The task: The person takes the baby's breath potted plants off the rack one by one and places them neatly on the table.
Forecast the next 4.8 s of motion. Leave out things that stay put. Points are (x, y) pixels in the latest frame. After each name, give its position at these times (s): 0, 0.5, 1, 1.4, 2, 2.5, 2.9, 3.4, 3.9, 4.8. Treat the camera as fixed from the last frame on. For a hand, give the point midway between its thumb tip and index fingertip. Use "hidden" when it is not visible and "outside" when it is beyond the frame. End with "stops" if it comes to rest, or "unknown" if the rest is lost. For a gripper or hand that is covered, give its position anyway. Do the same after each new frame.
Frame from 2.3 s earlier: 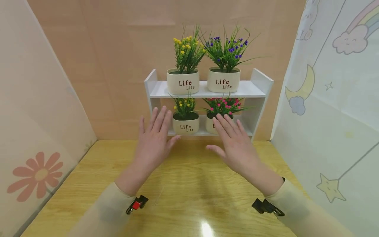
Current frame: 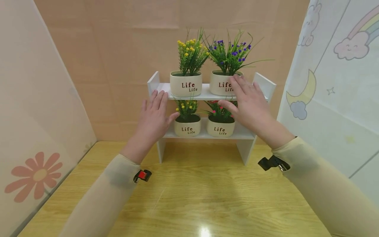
purple-flowered plant in cream pot: (226, 76) (226, 76) (226, 76) (226, 76) (226, 76) (226, 76) (227, 76) (232, 75) (238, 77) (249, 86)
right hand: (228, 88) (233, 80) (238, 74) (238, 72) (235, 71) (232, 72) (232, 72) (235, 71) (241, 71) (256, 81)

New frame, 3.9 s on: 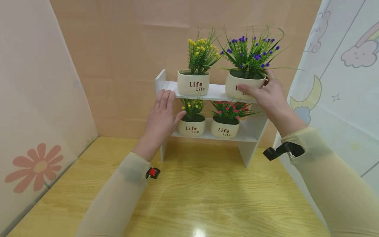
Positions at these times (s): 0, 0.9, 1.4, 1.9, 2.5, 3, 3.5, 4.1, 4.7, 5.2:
purple-flowered plant in cream pot: (246, 79) (258, 88) (262, 98) (263, 111) (266, 127) (267, 139) (263, 150) (264, 160) (267, 168) (266, 173)
right hand: (250, 73) (264, 83) (268, 96) (268, 111) (272, 127) (272, 141) (271, 152) (269, 163) (272, 170) (272, 176)

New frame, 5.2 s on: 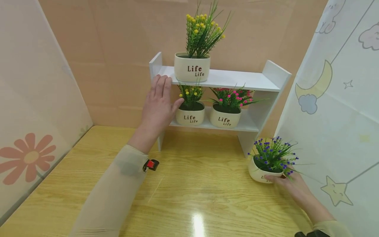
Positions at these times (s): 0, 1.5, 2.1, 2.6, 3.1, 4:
right hand: (273, 169) (272, 171) (286, 168) (294, 161) (302, 151) (291, 118)

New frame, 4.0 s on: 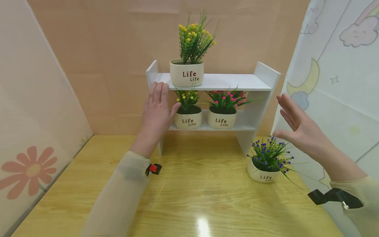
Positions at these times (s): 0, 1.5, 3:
right hand: (283, 114) (225, 58) (192, 65)

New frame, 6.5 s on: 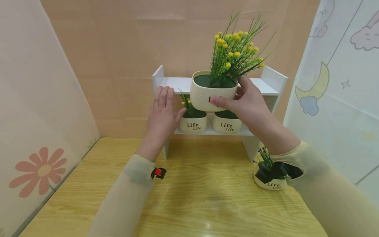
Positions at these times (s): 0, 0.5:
yellow-flowered plant in cream pot: (215, 84) (218, 104)
right hand: (220, 84) (226, 109)

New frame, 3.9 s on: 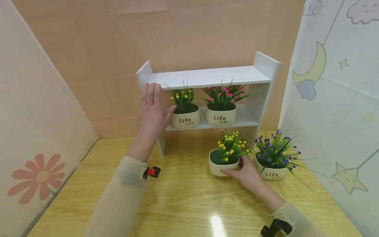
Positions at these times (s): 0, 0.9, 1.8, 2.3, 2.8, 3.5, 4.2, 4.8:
yellow-flowered plant in cream pot: (224, 159) (231, 161) stops
right hand: (231, 160) (239, 165) (241, 164) (241, 164) (242, 165) (246, 169) (252, 173) (260, 168)

